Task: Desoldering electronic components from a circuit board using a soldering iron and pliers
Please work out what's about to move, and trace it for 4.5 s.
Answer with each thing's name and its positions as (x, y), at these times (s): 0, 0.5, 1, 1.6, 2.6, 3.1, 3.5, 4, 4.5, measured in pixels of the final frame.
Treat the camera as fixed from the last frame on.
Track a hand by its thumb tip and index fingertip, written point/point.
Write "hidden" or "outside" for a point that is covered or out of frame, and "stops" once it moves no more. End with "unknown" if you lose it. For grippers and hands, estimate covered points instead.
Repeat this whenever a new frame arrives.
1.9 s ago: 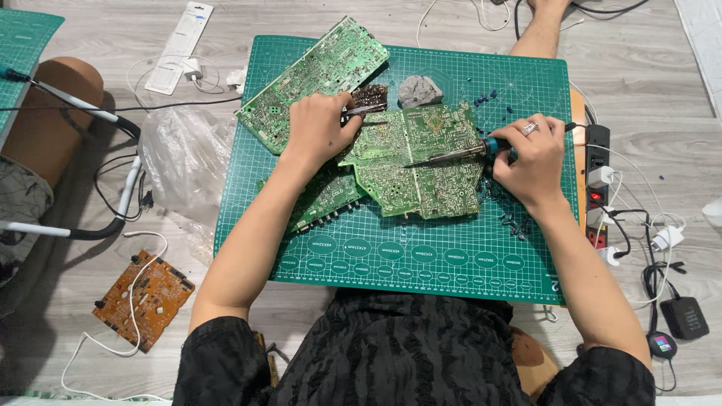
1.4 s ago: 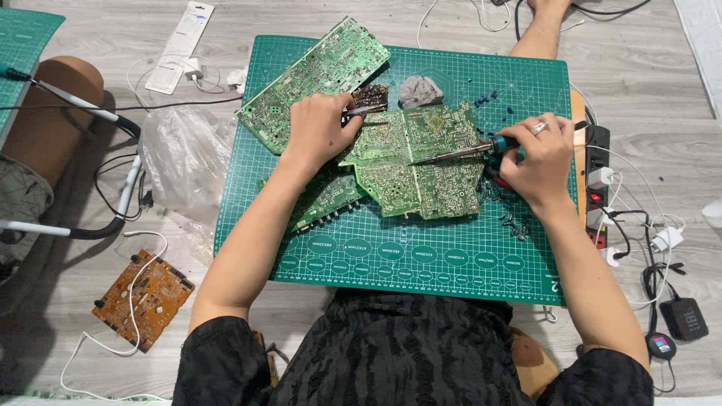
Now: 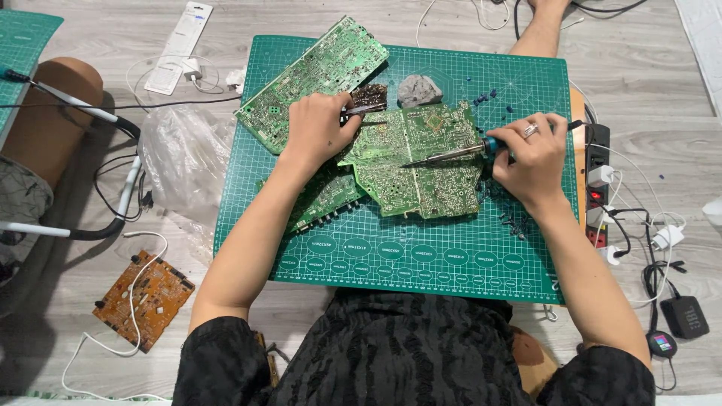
teal-handled soldering iron: (491, 145) (495, 145) (494, 144) (496, 143) (499, 144) (498, 143) (496, 143) (492, 148) (490, 163)
metal tweezers: (358, 111) (357, 111) (357, 110) (357, 111) (357, 111) (358, 111) (357, 110) (361, 115) (361, 131)
left hand: (358, 118)/(348, 110) (358, 118)/(347, 111) (358, 118)/(348, 110) (357, 118)/(347, 111) (358, 117)/(347, 111) (357, 117)/(348, 111) (358, 119)/(348, 111) (355, 123)/(347, 115) (354, 138)/(349, 128)
right hand: (509, 146)/(491, 134) (511, 147)/(494, 134) (511, 147)/(495, 134) (512, 145)/(495, 133) (515, 145)/(498, 132) (514, 142)/(497, 132) (513, 138)/(497, 131) (510, 146)/(500, 134) (505, 160)/(498, 149)

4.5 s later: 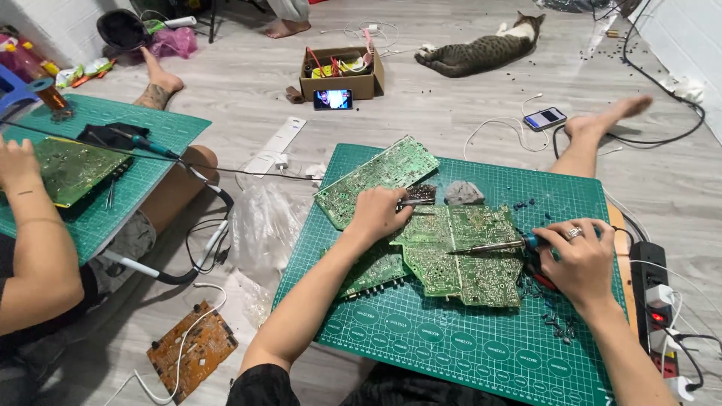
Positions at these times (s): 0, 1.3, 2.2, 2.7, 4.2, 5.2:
metal tweezers: (412, 202) (412, 196) (411, 197) (410, 196) (404, 169) (403, 173)
left hand: (405, 207)/(401, 198) (408, 203)/(403, 191) (407, 203)/(403, 191) (407, 203)/(401, 192) (391, 178)/(395, 169) (408, 182)/(392, 173)

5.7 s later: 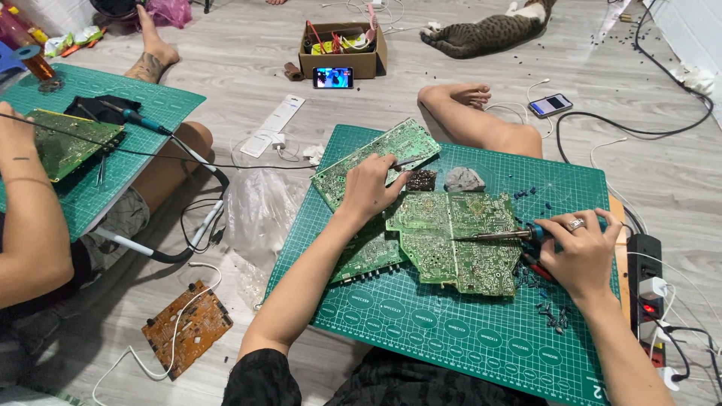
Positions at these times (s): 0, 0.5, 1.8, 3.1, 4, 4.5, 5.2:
teal-handled soldering iron: (537, 232) (544, 230) (523, 230) (526, 232) (536, 229) (547, 222) (545, 231)
metal tweezers: (404, 162) (405, 167) (410, 166) (404, 177) (411, 173) (417, 183) (408, 193)
left hand: (408, 173)/(392, 164) (409, 174)/(395, 167) (410, 179)/(403, 164) (414, 183)/(406, 167) (418, 184)/(410, 165) (422, 192)/(413, 179) (421, 194)/(413, 189)
right hand: (552, 235)/(539, 221) (558, 232)/(544, 218) (537, 229)/(529, 218) (553, 227)/(543, 218) (552, 230)/(544, 217) (563, 230)/(556, 216) (562, 239)/(543, 219)

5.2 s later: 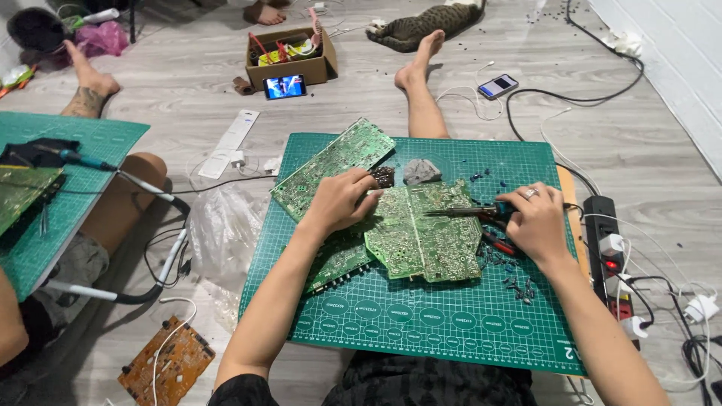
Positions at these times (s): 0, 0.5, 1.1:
metal tweezers: (367, 193) (368, 217) (372, 213)
left hand: (379, 192)/(371, 188) (355, 181)/(368, 178) (353, 184)/(367, 182)

